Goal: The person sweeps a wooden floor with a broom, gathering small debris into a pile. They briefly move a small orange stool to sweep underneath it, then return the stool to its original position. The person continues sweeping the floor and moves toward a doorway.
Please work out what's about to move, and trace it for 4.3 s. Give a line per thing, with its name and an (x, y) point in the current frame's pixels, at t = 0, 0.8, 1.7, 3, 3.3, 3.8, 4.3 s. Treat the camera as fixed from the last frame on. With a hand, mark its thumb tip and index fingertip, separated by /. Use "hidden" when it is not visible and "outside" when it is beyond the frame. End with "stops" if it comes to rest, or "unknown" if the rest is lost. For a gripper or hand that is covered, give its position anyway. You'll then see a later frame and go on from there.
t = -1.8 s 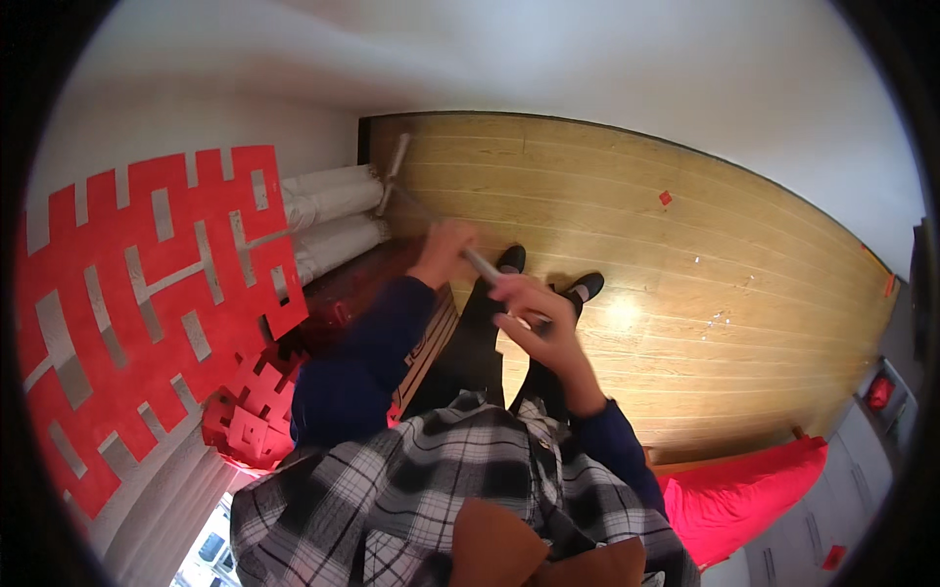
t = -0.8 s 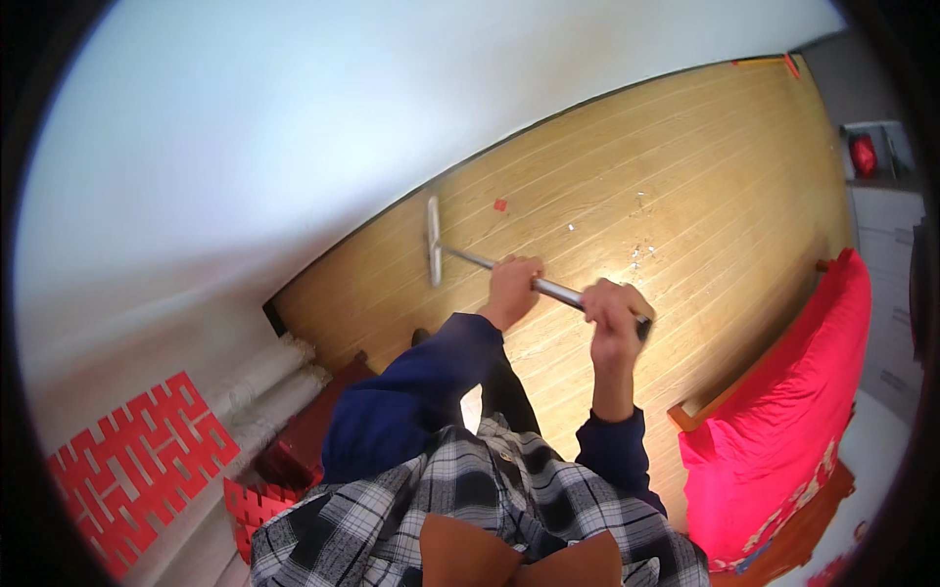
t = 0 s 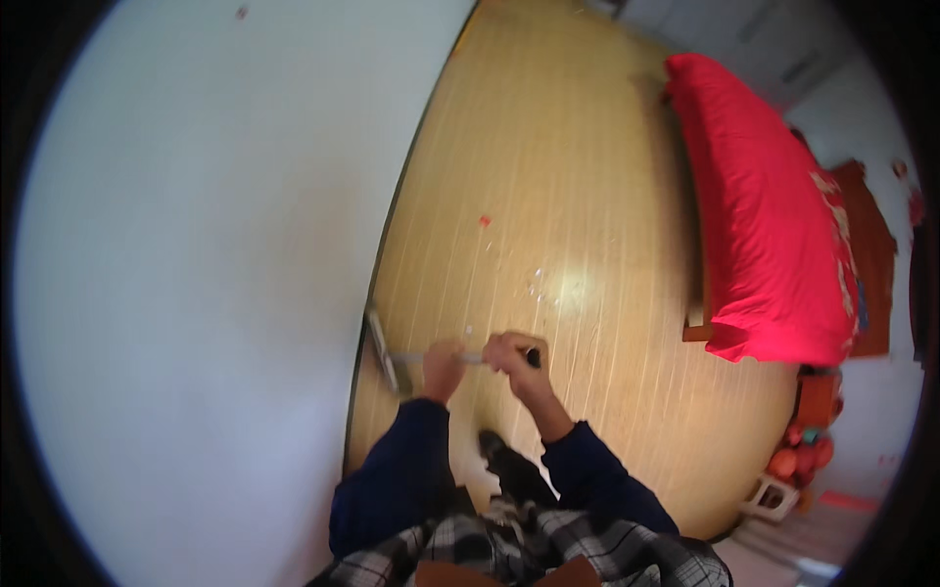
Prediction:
broom with silver handle and white head: (416, 358) (577, 375) (596, 302) (658, 254) (656, 163) (711, 226) (699, 125)
left hand: (462, 358)/(464, 356) (517, 436)/(560, 375) (607, 369)/(581, 356) (661, 209)/(648, 196) (676, 166)/(666, 152) (712, 189)/(708, 184) (734, 148)/(730, 133)
right hand: (496, 350)/(504, 368) (502, 378)/(517, 380) (520, 302)/(523, 304) (596, 248)/(606, 248) (603, 168)/(610, 166) (665, 230)/(671, 229) (659, 135)/(665, 134)

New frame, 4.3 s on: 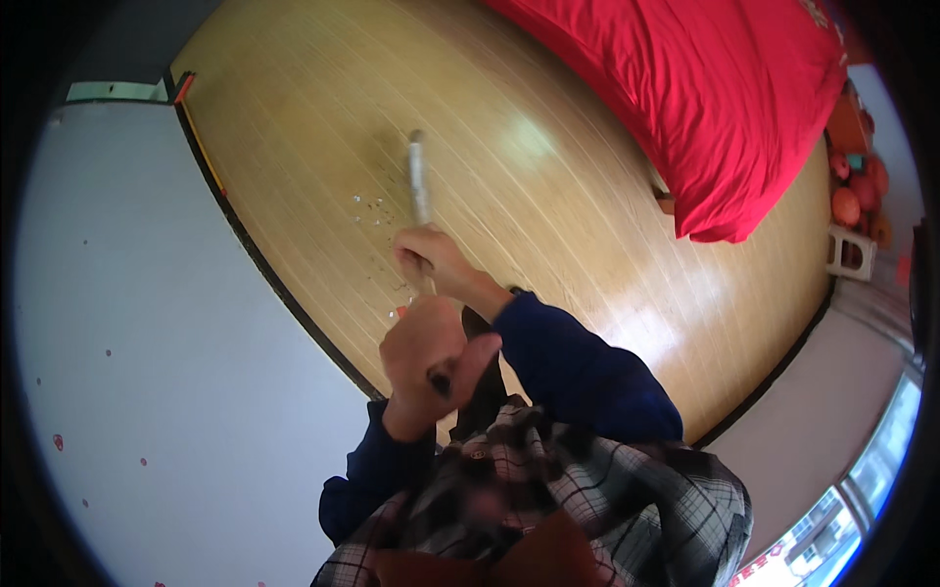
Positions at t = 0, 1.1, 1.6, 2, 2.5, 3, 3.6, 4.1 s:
broom with silver handle and white head: (421, 213) (522, 101) (472, 38) (316, 42) (373, 265) (383, 329) (243, 141) (265, 155)
left hand: (495, 338)/(459, 351) (455, 139)/(440, 151) (400, 41)/(394, 53) (334, 33)/(315, 43) (391, 188)/(396, 209) (413, 280)/(406, 282) (292, 86)/(285, 89) (310, 104)/(304, 100)
right hand: (404, 261)/(407, 256) (485, 177)/(491, 172) (448, 84)/(454, 86) (338, 95)/(341, 90) (341, 189)/(268, 190) (327, 284)/(342, 285) (186, 68)/(196, 55) (203, 115)/(215, 96)

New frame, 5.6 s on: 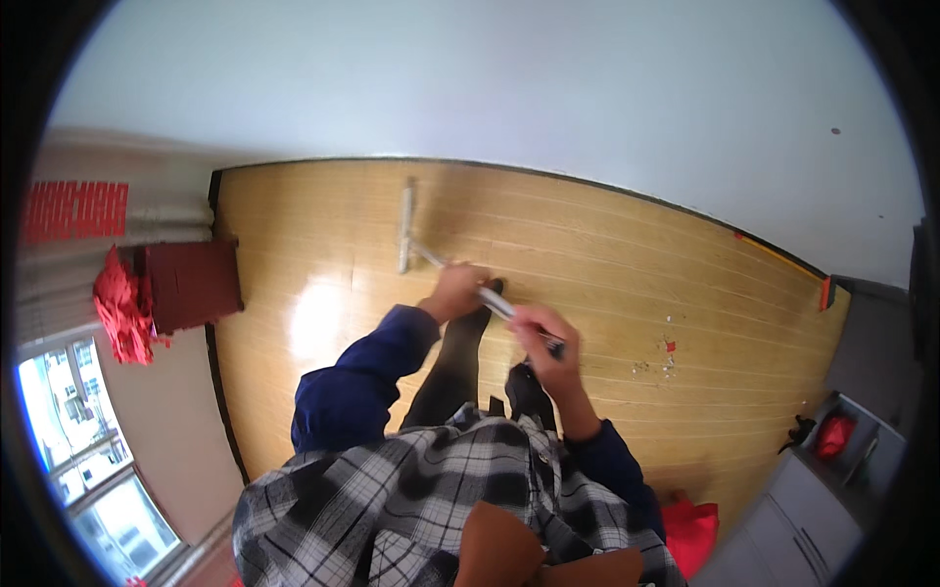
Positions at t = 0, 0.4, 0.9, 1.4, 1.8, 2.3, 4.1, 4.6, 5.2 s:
broom with silver handle and white head: (438, 261) (478, 215) (631, 252) (721, 317) (755, 320) (792, 334) (777, 413) (705, 485) (726, 510)
left hand: (480, 293)/(482, 286) (514, 253)/(517, 248) (627, 308)/(635, 303) (700, 353)/(703, 350) (716, 347)/(721, 347) (755, 357)/(756, 357) (797, 422)/(809, 416) (760, 488)/(767, 481) (754, 530)/(765, 521)
right hand: (520, 325)/(514, 319) (554, 255)/(553, 248) (703, 333)/(705, 327) (768, 376)/(770, 373) (781, 395)/(783, 393) (804, 396)/(806, 394) (771, 365)/(772, 367) (705, 427)/(706, 427) (727, 461)/(728, 461)

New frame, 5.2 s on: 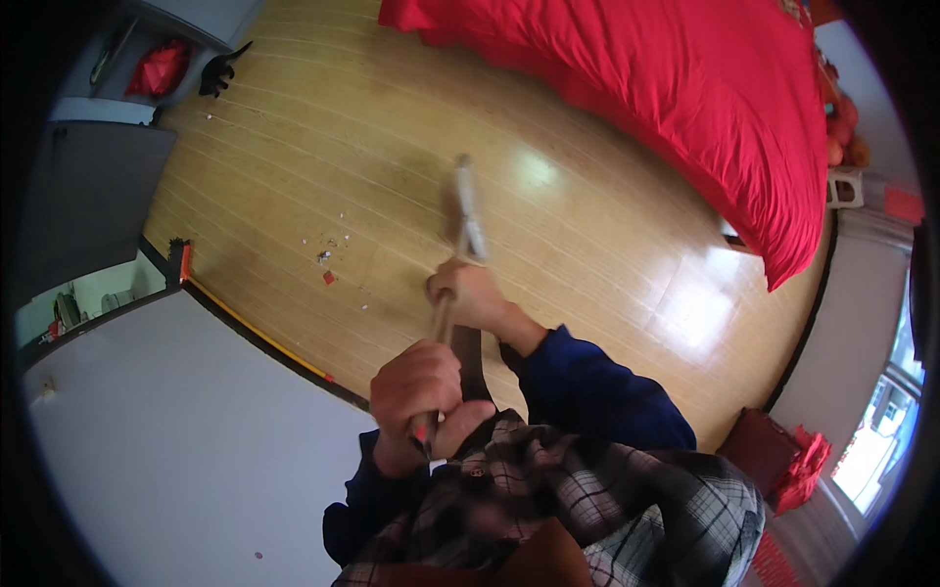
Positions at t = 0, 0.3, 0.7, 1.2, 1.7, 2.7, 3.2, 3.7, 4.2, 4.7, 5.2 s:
broom with silver handle and white head: (463, 252) (461, 191) (344, 171) (510, 133) (375, 148) (227, 208) (252, 144) (221, 184) (281, 308) (211, 254) (215, 237)
left hand: (478, 392)/(440, 403) (410, 265)/(387, 280) (293, 254)/(281, 273) (464, 135)/(472, 136) (304, 236)/(317, 240) (192, 275)/(196, 305) (200, 201)/(199, 212) (236, 187)/(203, 199) (324, 293)/(306, 300) (223, 204)/(212, 205) (225, 188)/(221, 187)
right hand: (433, 302)/(430, 298) (446, 245)/(446, 242) (383, 235)/(379, 232) (537, 140)/(538, 140) (389, 183)/(388, 183) (278, 237)/(276, 238) (279, 195)/(280, 192) (215, 210)/(211, 205) (213, 276)/(210, 265) (151, 222)/(146, 212) (134, 203)/(133, 189)

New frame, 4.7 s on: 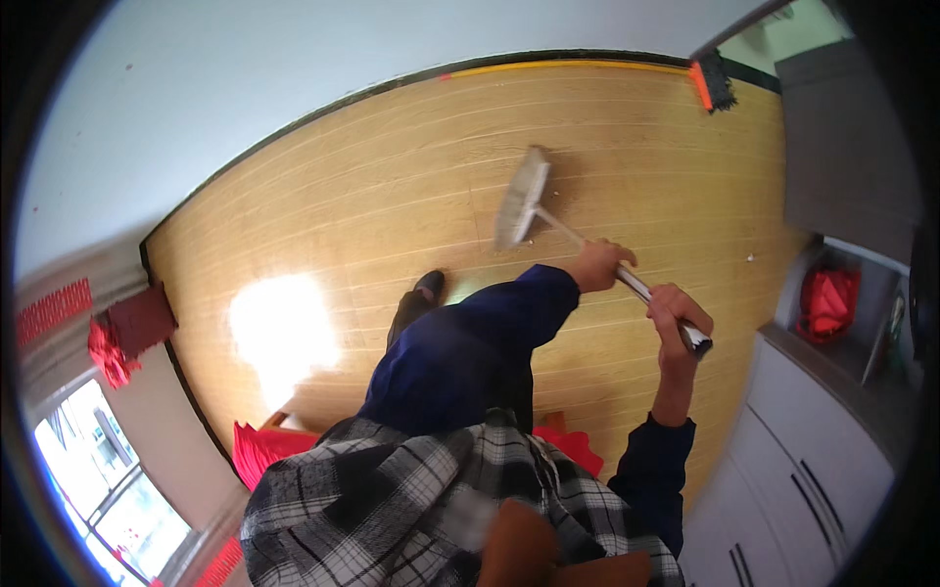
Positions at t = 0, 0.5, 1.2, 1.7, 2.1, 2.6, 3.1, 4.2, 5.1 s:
broom with silver handle and white head: (577, 239) (573, 268) (532, 108) (640, 83) (655, 86) (786, 182) (732, 250) (782, 197) (733, 459)
left hand: (610, 274)/(626, 267) (612, 295)/(621, 293) (563, 163)/(576, 158) (660, 158)/(673, 154) (657, 149)/(666, 147) (762, 245)/(780, 239) (740, 218)/(747, 201) (793, 166)/(804, 154) (755, 490)/(768, 480)
right hand: (654, 305)/(662, 322) (701, 320)/(706, 337) (658, 145)/(661, 155) (743, 125)/(747, 140) (750, 146)/(751, 154) (822, 214)/(823, 233) (689, 222)/(691, 229) (753, 142)/(752, 152) (715, 410)/(716, 407)

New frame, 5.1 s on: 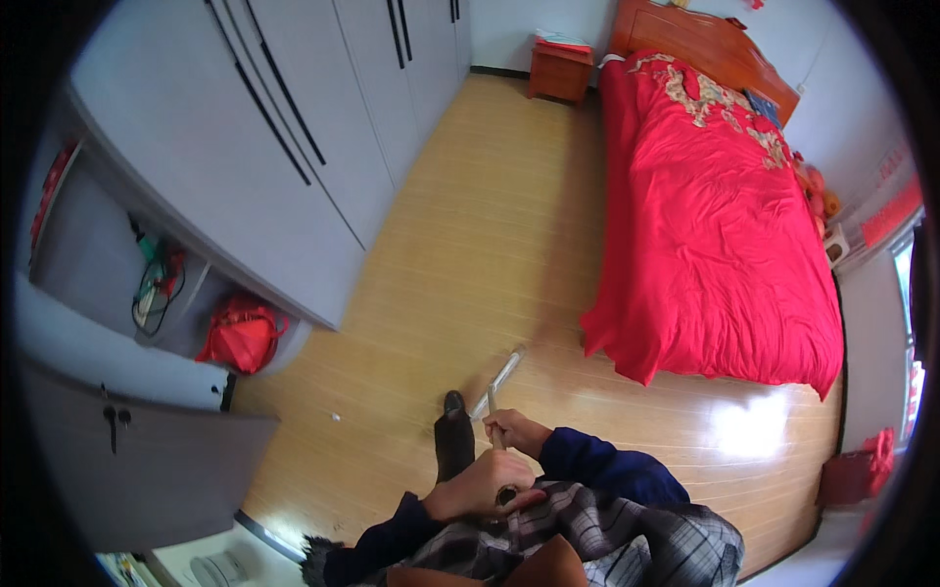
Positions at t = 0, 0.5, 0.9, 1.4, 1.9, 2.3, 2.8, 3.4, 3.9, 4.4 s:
broom with silver handle and white head: (492, 405) (507, 216) (530, 170) (513, 112) (501, 65) (497, 57) (494, 65) (485, 67) (485, 63) (498, 65)
left hand: (541, 499)/(511, 490) (530, 272)/(535, 253) (450, 199)/(450, 196) (401, 195)/(396, 198) (435, 99)/(435, 103) (483, 54)/(489, 61) (490, 62)/(499, 64) (486, 61)/(494, 68) (484, 61)/(492, 67) (499, 63)/(503, 66)
right hand: (483, 423)/(481, 423) (512, 248)/(512, 253) (532, 173)/(533, 178) (511, 115)/(512, 119) (500, 65)/(503, 69) (494, 56)/(498, 60) (489, 74)/(494, 76) (482, 73)/(487, 76) (483, 72)/(488, 73) (495, 69)/(500, 72)

